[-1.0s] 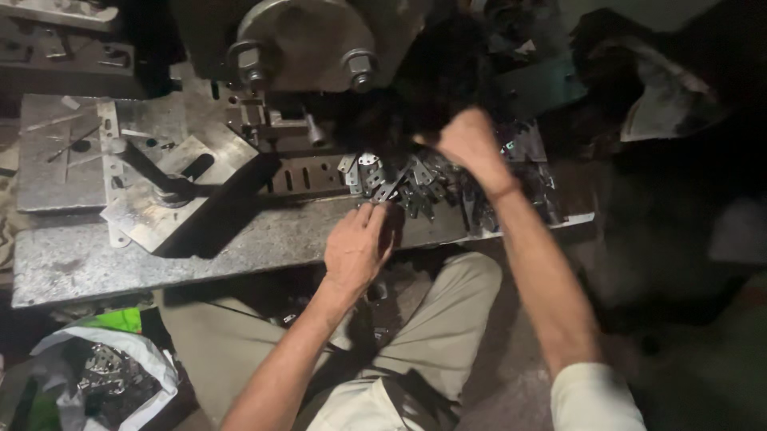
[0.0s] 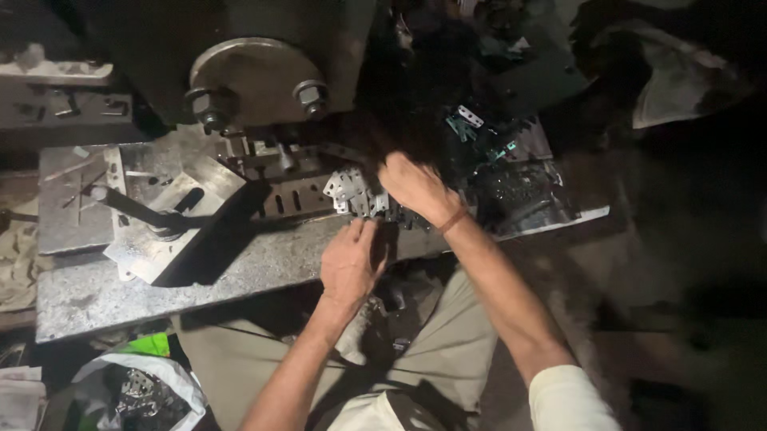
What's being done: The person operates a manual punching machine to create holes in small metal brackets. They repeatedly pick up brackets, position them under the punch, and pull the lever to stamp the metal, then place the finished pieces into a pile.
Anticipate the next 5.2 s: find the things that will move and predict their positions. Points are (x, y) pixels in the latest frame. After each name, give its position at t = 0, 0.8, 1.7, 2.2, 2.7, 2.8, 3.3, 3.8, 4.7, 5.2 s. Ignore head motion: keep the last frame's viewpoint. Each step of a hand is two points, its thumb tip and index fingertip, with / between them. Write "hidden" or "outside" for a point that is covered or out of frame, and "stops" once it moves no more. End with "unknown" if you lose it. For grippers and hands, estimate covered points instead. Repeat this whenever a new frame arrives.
small perforated metal bracket: hidden (400, 245) (411, 234) (375, 253) (353, 240) (357, 223) (327, 179) (296, 133) (322, 192) (288, 135)
left hand: (383, 249)/(375, 219) (380, 261)/(373, 234) (396, 254)/(382, 226) (365, 261)/(365, 243) (338, 236)/(326, 208) (321, 234)/(298, 203) (271, 203)/(239, 170) (250, 169)/(250, 117) (296, 200)/(270, 174) (285, 182)/(267, 143)
right hand: (392, 180)/(398, 180) (407, 177)/(415, 168) (434, 246)/(436, 238) (390, 262)/(392, 250) (373, 249)/(366, 237) (371, 211)/(370, 198) (353, 144)/(353, 138) (346, 145)/(358, 144) (349, 183)/(355, 167) (343, 135)/(342, 123)

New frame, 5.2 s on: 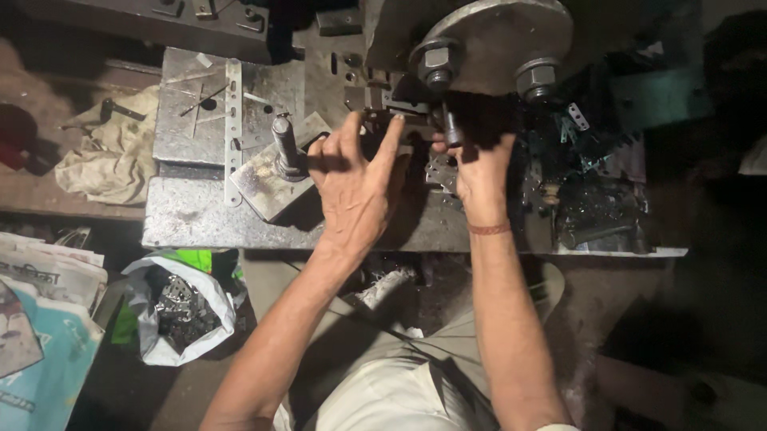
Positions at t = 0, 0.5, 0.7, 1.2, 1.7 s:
left hand: (396, 160)/(399, 117) (405, 154)/(392, 108) (396, 154)/(394, 109) (370, 188)/(386, 145) (392, 209)/(401, 190)
right hand: (456, 123)/(460, 109) (440, 133)/(455, 120) (434, 132)/(441, 121) (462, 200)/(475, 174) (462, 203)/(463, 190)

